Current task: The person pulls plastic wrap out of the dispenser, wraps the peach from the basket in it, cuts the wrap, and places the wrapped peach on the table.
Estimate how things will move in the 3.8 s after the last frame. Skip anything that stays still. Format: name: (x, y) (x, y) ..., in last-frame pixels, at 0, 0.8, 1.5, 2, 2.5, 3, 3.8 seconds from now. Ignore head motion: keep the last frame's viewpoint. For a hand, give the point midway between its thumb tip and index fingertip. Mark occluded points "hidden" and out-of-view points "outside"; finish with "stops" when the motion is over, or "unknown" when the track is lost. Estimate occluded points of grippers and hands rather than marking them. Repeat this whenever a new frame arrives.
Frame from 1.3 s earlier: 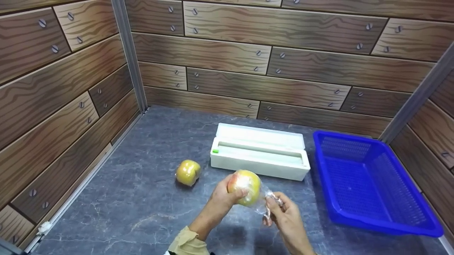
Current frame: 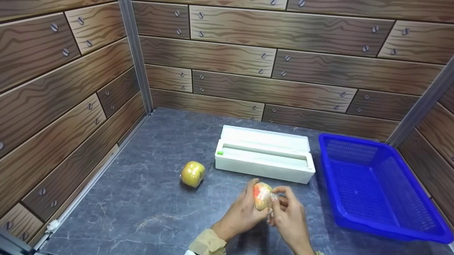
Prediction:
yellow-red peach in plastic wrap: (262, 196) (262, 203) (264, 212) (266, 214) (268, 213) (266, 207) (266, 210)
left hand: (270, 195) (277, 210) (283, 214) (279, 200) (272, 194) (273, 190) (265, 188)
right hand: (276, 197) (279, 206) (274, 212) (276, 198) (276, 187) (283, 184) (277, 190)

